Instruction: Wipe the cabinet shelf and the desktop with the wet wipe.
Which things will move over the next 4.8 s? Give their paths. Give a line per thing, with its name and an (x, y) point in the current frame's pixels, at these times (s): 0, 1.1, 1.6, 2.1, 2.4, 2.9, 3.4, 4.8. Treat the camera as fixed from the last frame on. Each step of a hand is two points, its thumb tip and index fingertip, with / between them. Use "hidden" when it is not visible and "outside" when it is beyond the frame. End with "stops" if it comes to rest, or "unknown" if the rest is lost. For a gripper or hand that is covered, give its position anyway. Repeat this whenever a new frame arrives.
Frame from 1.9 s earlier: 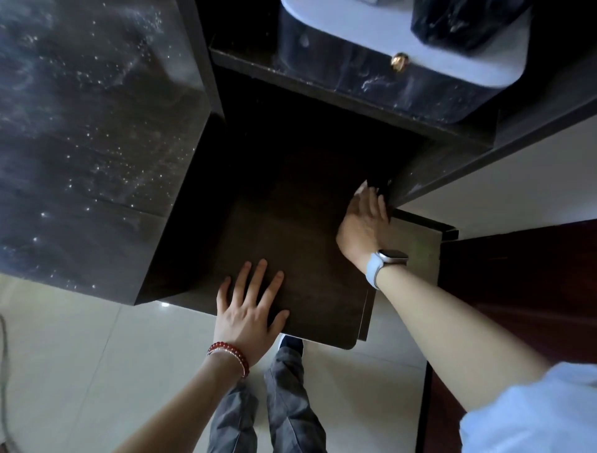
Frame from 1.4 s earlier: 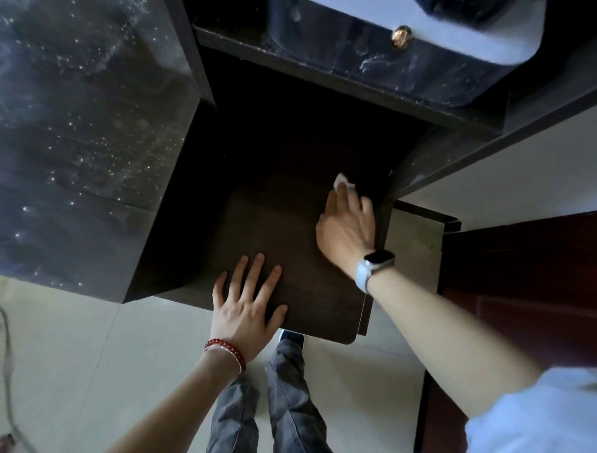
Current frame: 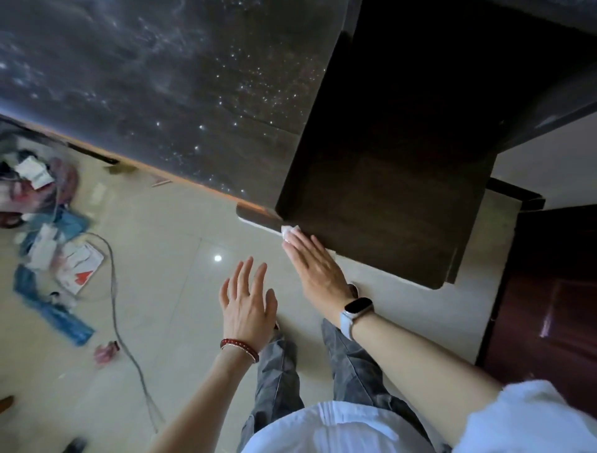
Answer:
white wet wipe: (290, 233) (272, 231) (214, 233) (175, 278) (139, 261) (159, 148) (239, 145) (251, 136)
left hand: (271, 290)/(265, 272) (188, 214)/(173, 154) (187, 219)/(173, 155) (155, 243)/(160, 199) (139, 249)/(110, 187) (145, 136)/(162, 109) (136, 94)/(132, 35) (74, 27)/outside
right hand: (306, 256)/(287, 239) (277, 233)/(279, 224) (215, 231)/(216, 225) (193, 256)/(211, 198) (160, 232)/(136, 216) (170, 145)/(177, 135) (226, 170)/(250, 130) (243, 148)/(252, 138)

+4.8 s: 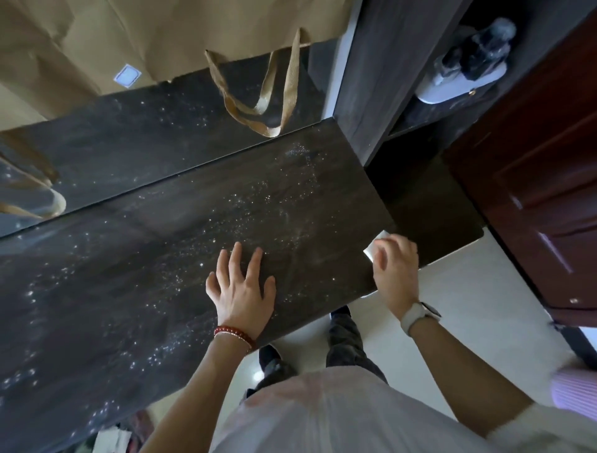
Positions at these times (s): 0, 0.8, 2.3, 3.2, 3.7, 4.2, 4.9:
white wet wipe: (377, 246) (259, 297) (257, 194) (334, 130) (310, 134) (254, 170) (261, 152)
left hand: (270, 273)/(257, 245) (224, 274)/(218, 245) (190, 245)/(176, 221) stops
right hand: (379, 254)/(378, 246) (249, 324)/(244, 292) (250, 211)/(250, 191) (314, 149)/(328, 130) (305, 152)/(300, 137) (251, 192)/(243, 173) (254, 170)/(258, 149)

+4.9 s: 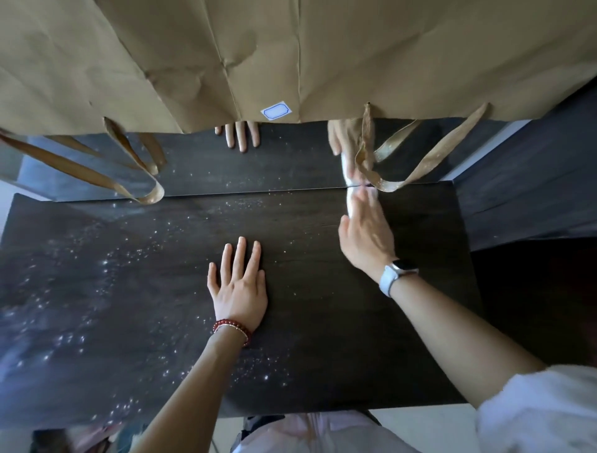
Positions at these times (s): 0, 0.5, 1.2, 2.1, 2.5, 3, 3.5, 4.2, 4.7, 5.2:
white wet wipe: (360, 198) (290, 197) (350, 234) (373, 277) (324, 278) (328, 311) (272, 316) (300, 362) (246, 375) (147, 393)
left hand: (257, 268)/(254, 239) (161, 272)/(156, 249) (163, 302)/(160, 273) (161, 299)/(155, 268) (163, 299)/(156, 267) (164, 297)/(156, 268) (162, 296)/(154, 268) (121, 338)/(121, 303) (61, 368)/(61, 335) (57, 372)/(63, 335)
right hand: (347, 216)/(357, 192) (260, 212)/(287, 192) (321, 237)/(351, 228) (353, 292)/(372, 265) (307, 299)/(319, 269) (309, 333)/(323, 300) (258, 351)/(264, 312) (277, 378)/(296, 347) (225, 392)/(246, 359) (130, 422)/(149, 382)

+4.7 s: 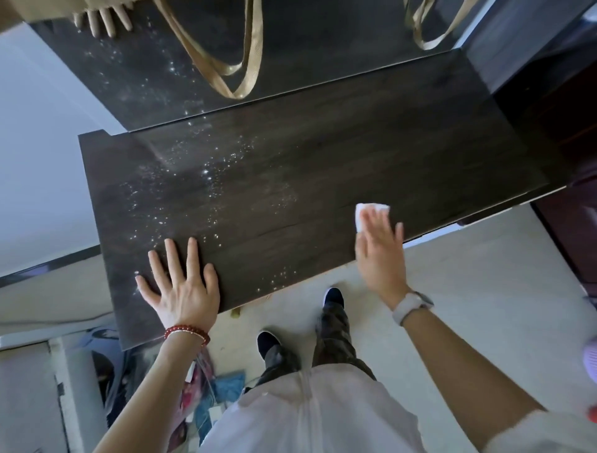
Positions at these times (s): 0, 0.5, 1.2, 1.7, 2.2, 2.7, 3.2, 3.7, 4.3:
white wet wipe: (371, 216) (298, 254) (244, 238) (155, 291) (153, 270) (132, 290) (188, 272) (260, 261) (327, 193)
left hand: (206, 265)/(191, 242) (207, 267)/(192, 243) (126, 321)/(112, 296) (152, 299)/(147, 273) (190, 269)/(166, 245) (149, 304)/(150, 285) (219, 293)/(198, 269) (278, 289)/(270, 263) (348, 215)/(337, 187)
right hand: (362, 230)/(362, 212) (296, 276)/(292, 251) (229, 261)/(239, 232) (198, 265)/(174, 249) (279, 254)/(291, 226) (292, 255)/(292, 228) (329, 239)/(343, 212) (339, 233)/(338, 208) (384, 205)/(378, 182)

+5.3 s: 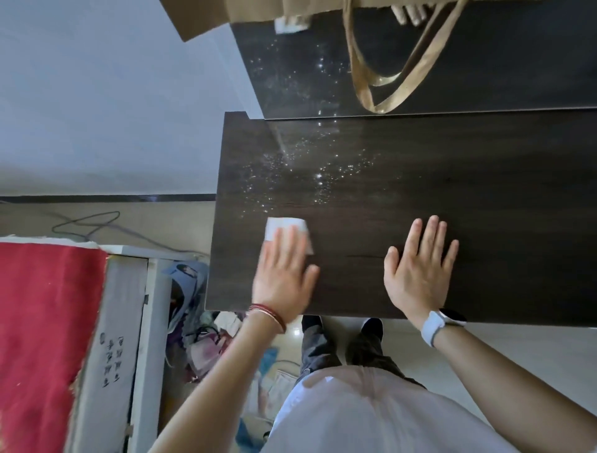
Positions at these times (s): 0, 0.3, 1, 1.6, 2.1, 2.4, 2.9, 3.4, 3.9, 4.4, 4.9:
white wet wipe: (287, 234) (231, 225) (438, 204) (355, 182) (289, 171) (415, 173) (410, 159) (306, 136) (330, 150) (317, 123) (349, 130)
left hand: (312, 263)/(298, 232) (258, 244)/(241, 217) (454, 235)/(453, 202) (381, 202)/(362, 189) (314, 187)/(297, 170) (434, 196)/(423, 169) (424, 182)/(422, 156) (298, 152)/(311, 140) (340, 180)/(337, 163) (345, 146)/(330, 123) (379, 156)/(364, 130)
right hand: (396, 249)/(423, 224) (398, 247)/(422, 222) (501, 241)/(514, 212) (447, 223)/(458, 199) (476, 228)/(487, 203) (476, 227)/(488, 202) (460, 218)/(477, 198) (461, 217)/(477, 199) (459, 217)/(477, 197) stops

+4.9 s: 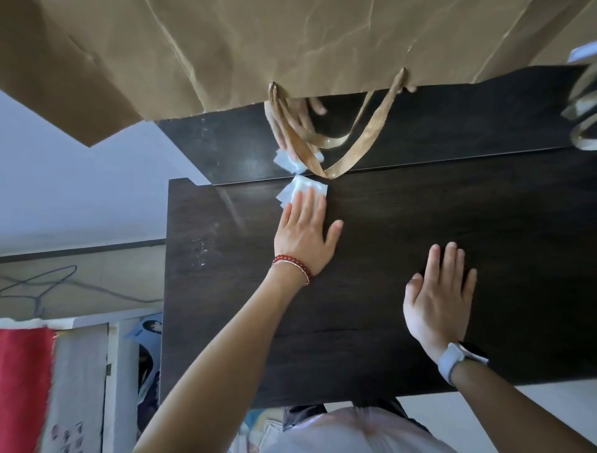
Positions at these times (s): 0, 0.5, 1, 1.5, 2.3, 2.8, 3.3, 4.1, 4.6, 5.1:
white wet wipe: (302, 192) (176, 252) (182, 222) (198, 302) (196, 258) (171, 273) (218, 209) (420, 324) (269, 376) (199, 320)
left hand: (335, 218)/(318, 189) (208, 275)/(195, 247) (206, 241)/(205, 217) (166, 305)/(173, 285) (172, 313)/(165, 290) (144, 314)/(179, 296) (137, 312)/(170, 291) (200, 364)/(163, 348) (175, 395)/(160, 373) (165, 420)/(160, 388)
right hand: (419, 276)/(439, 251) (339, 279)/(362, 250) (324, 285)/(333, 252) (224, 327)/(204, 299) (193, 294)/(189, 268) (170, 310)/(162, 281) (208, 245)/(206, 220) (392, 344)/(399, 314) (268, 418)/(254, 384) (200, 350)/(180, 322)

